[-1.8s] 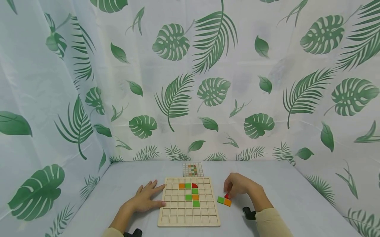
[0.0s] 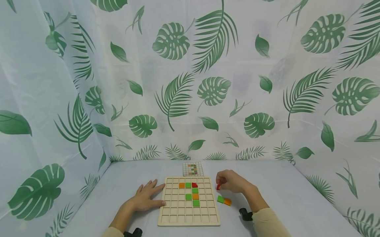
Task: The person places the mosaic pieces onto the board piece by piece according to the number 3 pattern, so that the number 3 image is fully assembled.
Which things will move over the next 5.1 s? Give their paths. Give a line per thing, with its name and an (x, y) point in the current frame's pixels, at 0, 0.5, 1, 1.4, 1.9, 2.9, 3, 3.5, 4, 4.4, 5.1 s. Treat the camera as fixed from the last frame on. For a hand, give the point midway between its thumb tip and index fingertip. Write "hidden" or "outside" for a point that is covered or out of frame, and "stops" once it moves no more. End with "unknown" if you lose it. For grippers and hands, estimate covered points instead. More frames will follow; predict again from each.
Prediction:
red quarter-circle mosaic piece: (218, 187) (206, 190) (201, 195) (199, 200) (197, 205) (198, 211) stops
right hand: (224, 186) (212, 189) (207, 193) (205, 198) (204, 203) (203, 209) stops

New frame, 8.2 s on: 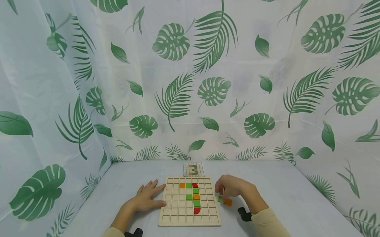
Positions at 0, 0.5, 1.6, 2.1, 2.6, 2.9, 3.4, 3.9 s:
green square mosaic piece: (220, 199) (220, 199) (218, 197) (215, 191) (208, 187) (205, 187) (201, 189) (196, 193)
right hand: (225, 197) (226, 199) (225, 197) (221, 191) (213, 186) (209, 186) (205, 188) (201, 191)

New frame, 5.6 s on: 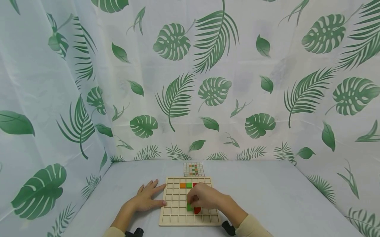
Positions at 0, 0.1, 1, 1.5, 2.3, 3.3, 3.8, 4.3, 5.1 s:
right hand: (195, 205) (195, 206) (195, 210) (195, 210) (195, 210) (208, 188) (213, 188) (217, 188) (227, 193)

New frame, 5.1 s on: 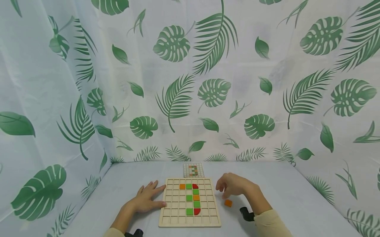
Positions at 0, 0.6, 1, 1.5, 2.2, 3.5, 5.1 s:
orange square mosaic piece: (228, 203) (228, 203) (227, 203) (226, 202) (226, 201) (218, 187) (200, 185)
right hand: (226, 194) (232, 199) (234, 201) (234, 201) (234, 202) (221, 186) (203, 184)

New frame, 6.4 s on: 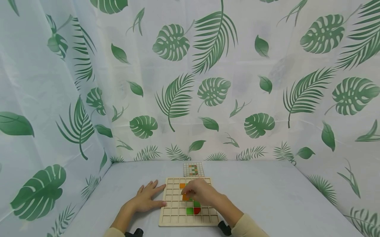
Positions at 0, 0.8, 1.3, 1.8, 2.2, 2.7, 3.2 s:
orange square mosaic piece: (186, 197) (182, 208) (182, 211) stops
right hand: (191, 195) (186, 205) (187, 207) (188, 210) stops

